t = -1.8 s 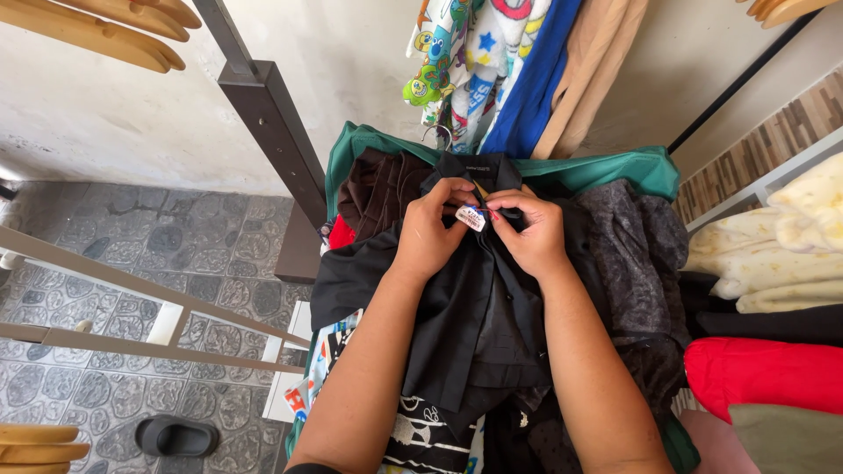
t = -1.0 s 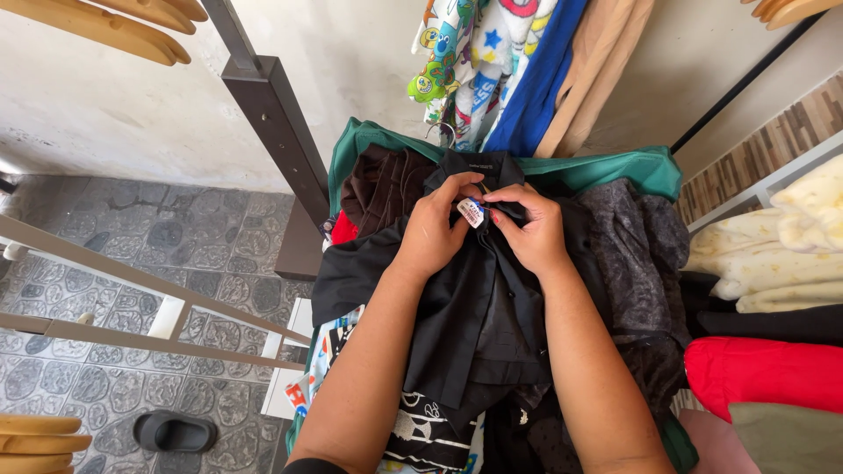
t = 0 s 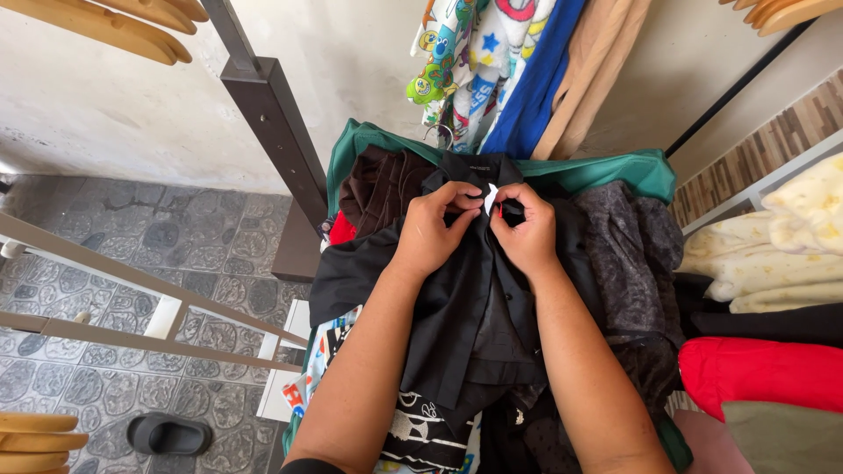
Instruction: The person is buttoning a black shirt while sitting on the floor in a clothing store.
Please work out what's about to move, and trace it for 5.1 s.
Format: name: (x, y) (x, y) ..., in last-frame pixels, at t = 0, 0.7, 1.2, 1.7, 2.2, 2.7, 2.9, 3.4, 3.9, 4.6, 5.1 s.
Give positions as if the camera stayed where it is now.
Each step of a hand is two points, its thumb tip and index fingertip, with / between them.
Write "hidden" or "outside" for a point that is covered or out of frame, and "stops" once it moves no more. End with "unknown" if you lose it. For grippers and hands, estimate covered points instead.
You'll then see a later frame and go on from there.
left hand: (478, 208)/(480, 190) (481, 215)/(475, 201) (492, 242)/(484, 220) (486, 238)/(479, 216) (480, 243)/(483, 230) (484, 250)/(504, 233) (483, 231)/(476, 235) (469, 221)/(469, 223) (468, 237)/(481, 206) (476, 230)/(468, 230) (479, 233)/(476, 225)
right hand: (494, 207)/(496, 201) (544, 209)/(548, 220) (506, 240)/(501, 233) (499, 241)/(499, 240) (498, 238)/(498, 238) (501, 236)/(499, 236) (501, 237)/(501, 239) (496, 241)/(494, 240) stops

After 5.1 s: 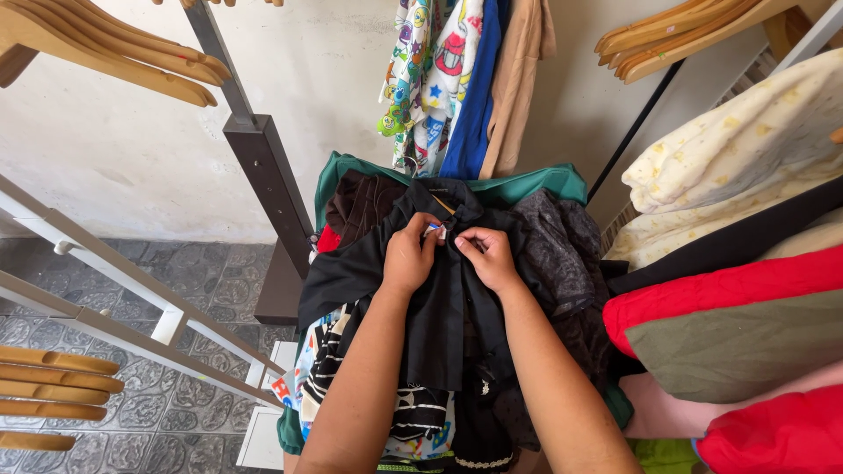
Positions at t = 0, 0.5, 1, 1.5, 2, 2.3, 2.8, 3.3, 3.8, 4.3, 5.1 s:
left hand: (441, 232)/(437, 226) (443, 249)/(444, 241) (448, 246)/(444, 237) (447, 240)/(450, 234) (434, 234)/(451, 227) (432, 229)/(435, 233) (439, 231)/(433, 230) (444, 238)/(437, 229) (444, 237)/(441, 229) (447, 240)/(444, 234) (445, 248)/(447, 242)

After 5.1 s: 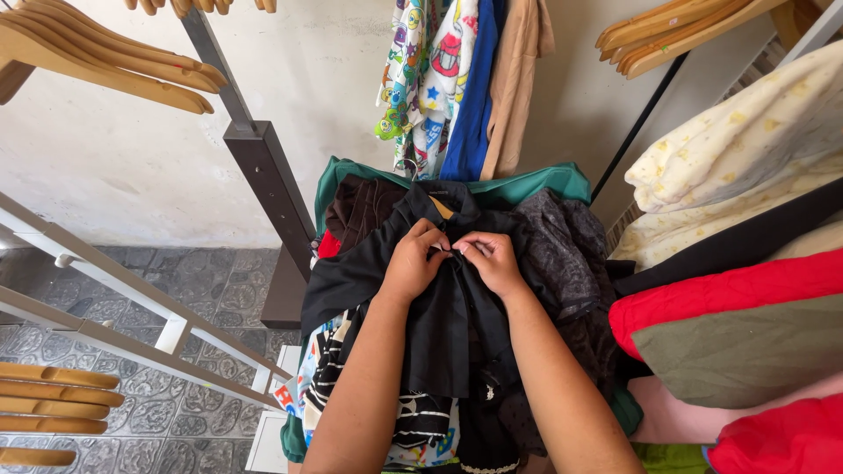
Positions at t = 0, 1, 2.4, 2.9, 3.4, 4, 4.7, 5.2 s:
left hand: (448, 251)/(450, 245) (451, 248)/(449, 246) (452, 246)/(447, 242) (455, 251)/(454, 244) (453, 251)/(457, 243) (457, 259)/(458, 248) (451, 256)/(457, 247) (444, 250)/(447, 221)

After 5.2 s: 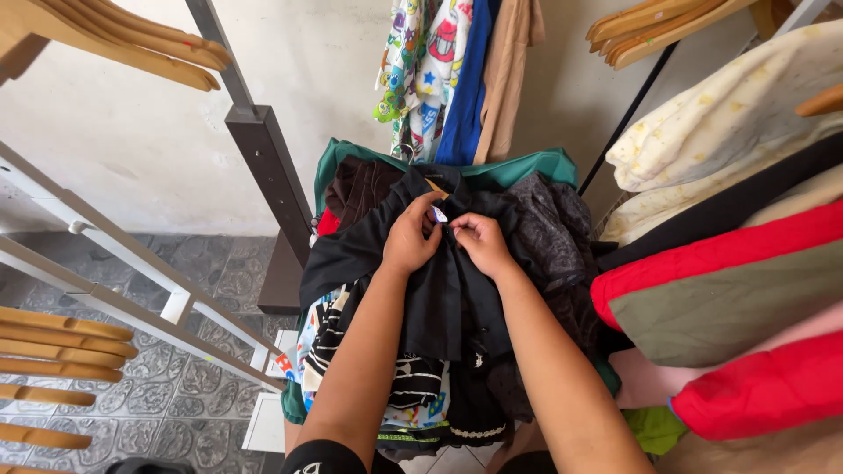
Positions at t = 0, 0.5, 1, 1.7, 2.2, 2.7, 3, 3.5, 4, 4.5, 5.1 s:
left hand: (438, 226)/(441, 200) (448, 224)/(430, 218) (449, 264)/(444, 269) (445, 255)/(445, 233) (453, 264)/(457, 256) (447, 265)/(452, 261) (450, 263)/(454, 253) (453, 264)/(453, 257) stops
right hand: (457, 231)/(449, 225) (462, 263)/(465, 257) (466, 249)/(466, 245) (460, 259)/(465, 237) (462, 254)/(468, 237) (459, 278)/(460, 248) (458, 264)/(462, 236) (460, 264)/(464, 238) (461, 264)/(466, 241) (460, 267)/(468, 249) (459, 266)/(468, 250)

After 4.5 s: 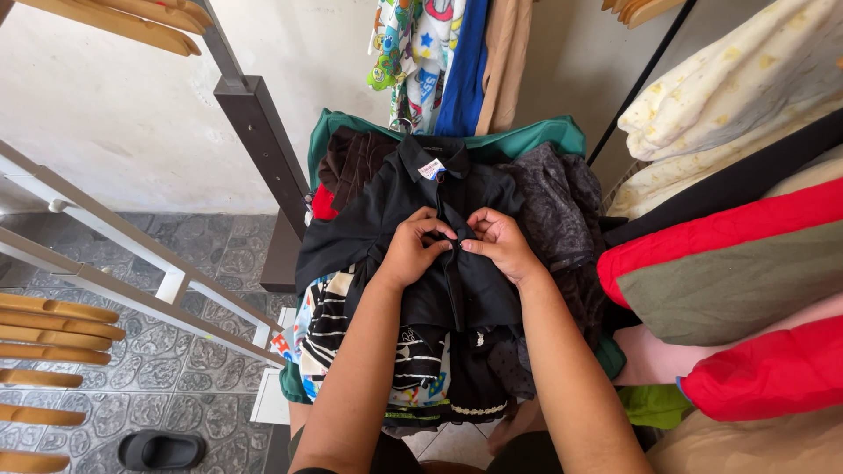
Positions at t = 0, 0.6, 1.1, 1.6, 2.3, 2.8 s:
right hand: (460, 244)/(468, 225) (458, 243)/(468, 227) (460, 244)/(466, 235) (463, 248)/(461, 239) (461, 244)/(460, 235) (459, 252)/(457, 245)

